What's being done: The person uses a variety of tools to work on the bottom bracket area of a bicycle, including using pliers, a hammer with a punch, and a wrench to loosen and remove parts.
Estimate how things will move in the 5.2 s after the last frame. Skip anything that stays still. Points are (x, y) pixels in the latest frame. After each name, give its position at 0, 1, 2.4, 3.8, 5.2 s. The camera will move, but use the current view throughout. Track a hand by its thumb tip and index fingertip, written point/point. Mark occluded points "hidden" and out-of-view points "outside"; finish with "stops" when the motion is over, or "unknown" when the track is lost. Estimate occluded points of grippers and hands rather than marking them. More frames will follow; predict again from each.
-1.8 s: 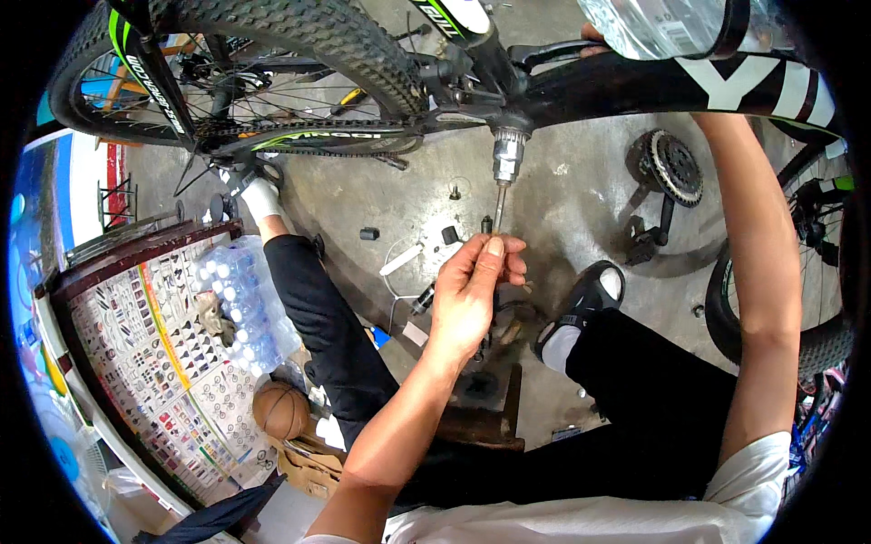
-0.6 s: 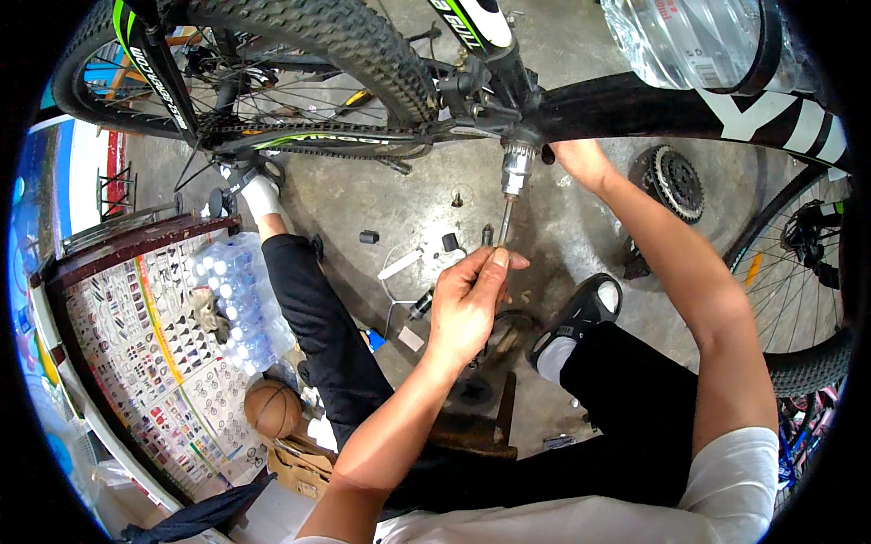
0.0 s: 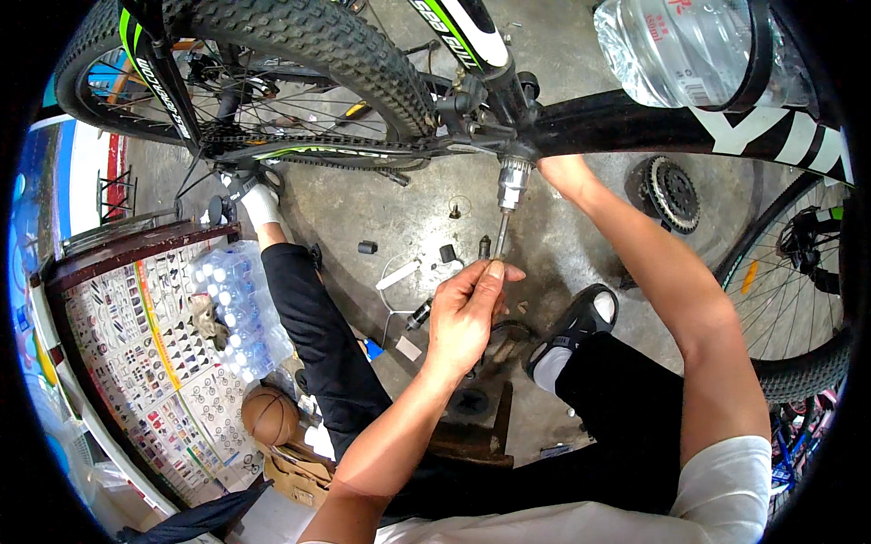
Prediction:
right hand: (525, 144)/(520, 139) (552, 118)/(539, 91) (534, 111)/(525, 101) (550, 128)/(539, 102) unknown

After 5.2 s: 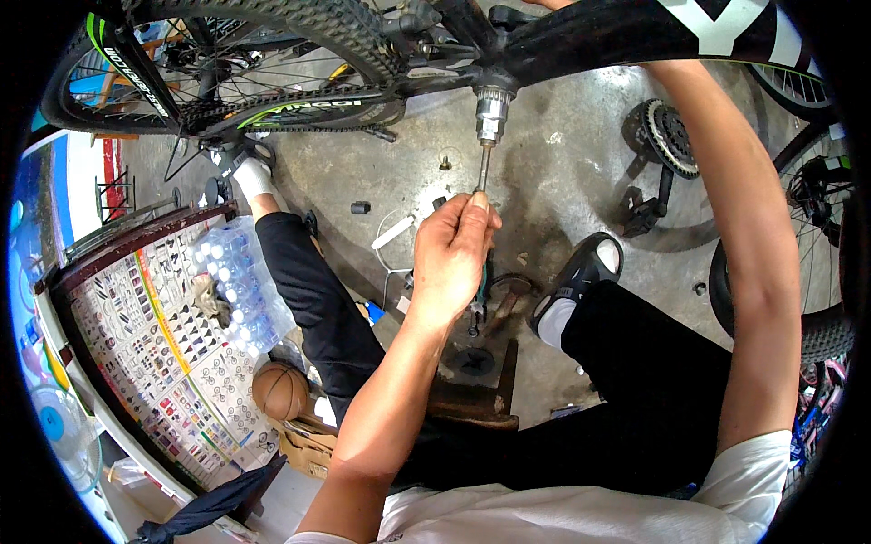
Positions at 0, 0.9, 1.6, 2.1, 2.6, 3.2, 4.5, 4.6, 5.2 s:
black crank arm with pedal: hidden hidden hidden hidden hidden hidden (564, 3) (621, 79) (560, 94)
left hand: (480, 195)/(494, 226) (484, 194)/(501, 224) (480, 194)/(499, 223) (479, 193)/(494, 226) (485, 196)/(497, 230) (487, 197)/(500, 231) (480, 195)/(499, 227) (482, 195)/(499, 227) (434, 252)/(447, 272)

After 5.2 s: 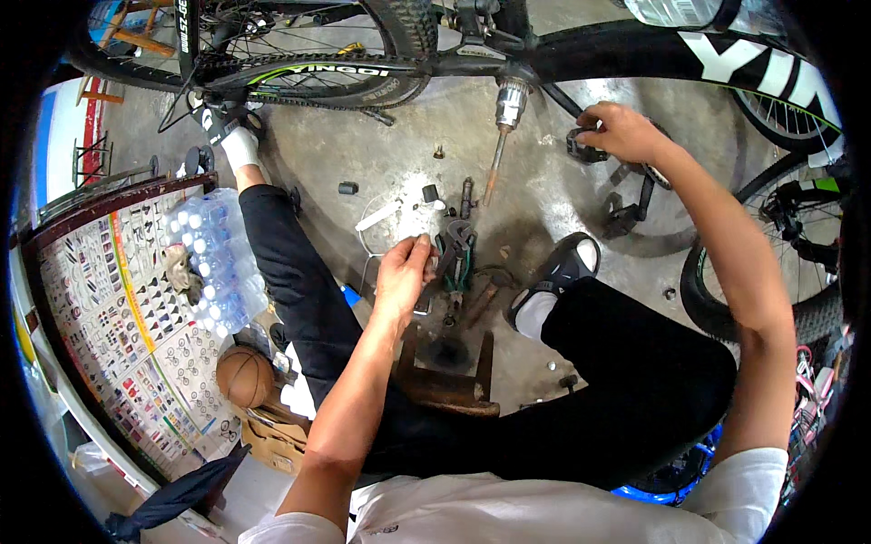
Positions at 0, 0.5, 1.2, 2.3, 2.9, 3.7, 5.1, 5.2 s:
large adjustable wrench: (448, 256) (448, 256) (441, 258) (586, 148) (595, 140) (593, 132) stops
black crank arm with pedal: (562, 99) (594, 106) stops
left hand: (426, 235)/(436, 256) (458, 288)/(457, 301) (442, 280)/(424, 270) (595, 323)/(586, 277) (494, 278)/(486, 258) (495, 296)/(487, 280) stops
right hand: (583, 139)/(585, 125) (635, 236)/(642, 143) (576, 218)/(578, 162) (571, 155)/(594, 156) (570, 140)/(584, 131) (580, 133)/(590, 126) (587, 130)/(575, 119) (576, 127)/(568, 109)

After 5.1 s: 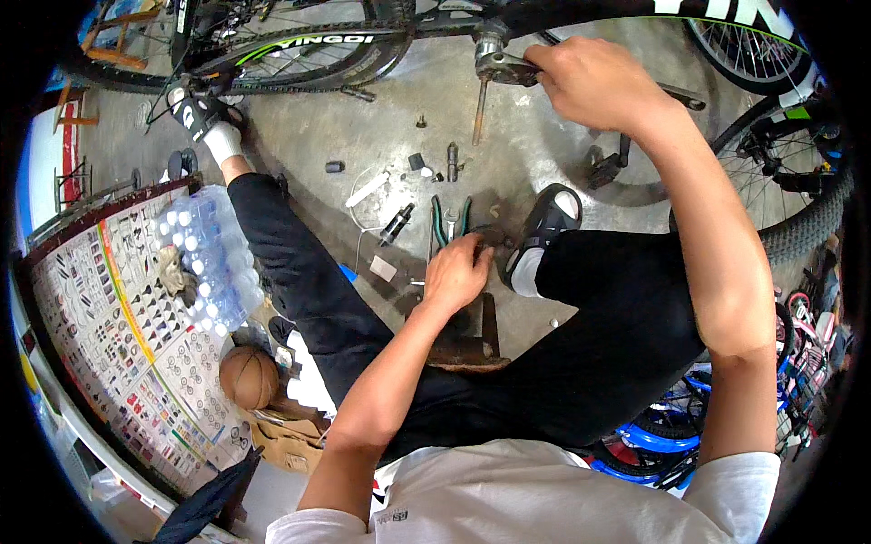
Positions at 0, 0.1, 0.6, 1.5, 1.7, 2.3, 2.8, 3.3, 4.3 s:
large adjustable wrench: (565, 76) (566, 73) (569, 72) (575, 71) (572, 71) (554, 80) (551, 86) (547, 95) (544, 92)
left hand: (488, 250)/(479, 239) (488, 251)/(478, 240) (488, 251)/(478, 241) (488, 252)/(479, 240) (490, 251)/(480, 241) (435, 164)/(424, 134) unknown
right hand: (562, 75)/(549, 68) (551, 73)/(542, 59) (532, 74)/(540, 70) (533, 70)/(538, 61) (537, 72)/(536, 67) (595, 106)/(625, 106) (591, 118)/(612, 114) (591, 120)/(621, 130) (587, 125)/(610, 119)

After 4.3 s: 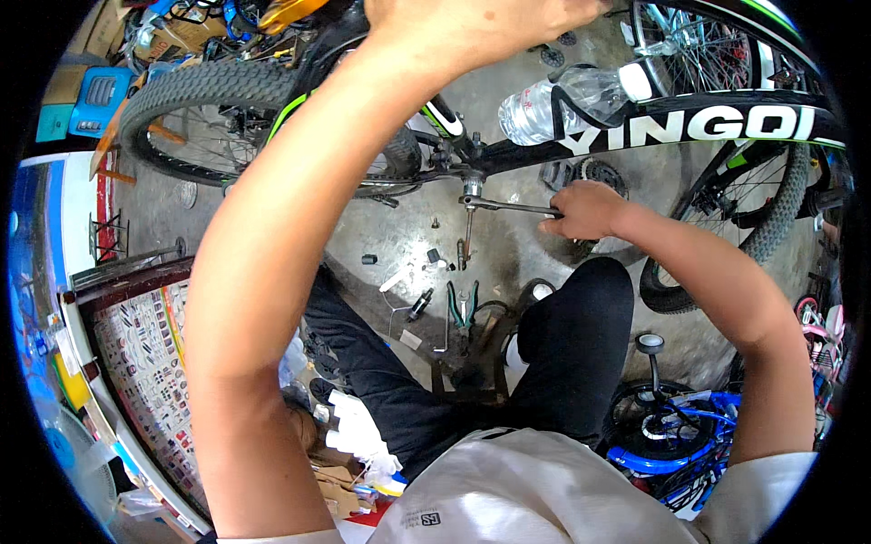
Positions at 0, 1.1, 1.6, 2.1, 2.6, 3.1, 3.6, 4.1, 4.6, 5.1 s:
large adjustable wrench: (517, 208) (492, 215) (502, 215) (518, 231) (537, 226) (521, 209) (521, 208) (503, 206) (507, 211) (498, 216)
left hand: outside (540, 206)/(542, 206) (542, 201)/(560, 209) (555, 224)/(566, 230) (559, 221)/(580, 228) (554, 208)/(573, 214) (548, 206)/(572, 211) (549, 194)/(552, 197) (553, 201)/(568, 202) (532, 214)/(549, 225)
right hand: (547, 230)/(568, 218) (637, 126)/(638, 75) (632, 118)/(650, 88) (632, 117)/(656, 98) (667, 42)/outside (469, 41)/(464, 3) (463, 39)/(454, 12) (432, 41)/(433, 26) (436, 41)/(408, 19) (417, 55)/(419, 29)

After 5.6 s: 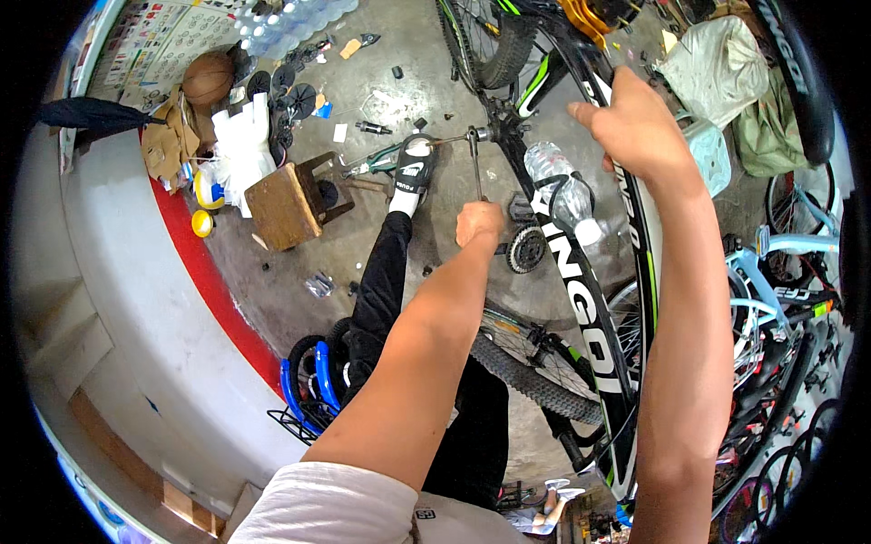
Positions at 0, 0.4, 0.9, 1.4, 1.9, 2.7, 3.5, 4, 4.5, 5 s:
left hand: (487, 202)/(481, 216) (485, 204)/(481, 213) (485, 200)/(479, 212) (484, 196)/(478, 210) (484, 198)/(478, 212) (487, 198)/(483, 206) (485, 199)/(480, 208) (482, 190)/(477, 200) (509, 189)/(509, 206) (510, 194)/(518, 208)
right hand: (578, 106)/(610, 107) (582, 104)/(612, 102) (580, 102)/(612, 99) (584, 106)/(611, 99) (584, 102)/(614, 97) (592, 108)/(607, 95) (585, 111)/(595, 95) (577, 86)/(599, 79) (527, 103)/(546, 76) (489, 194)/(516, 169)

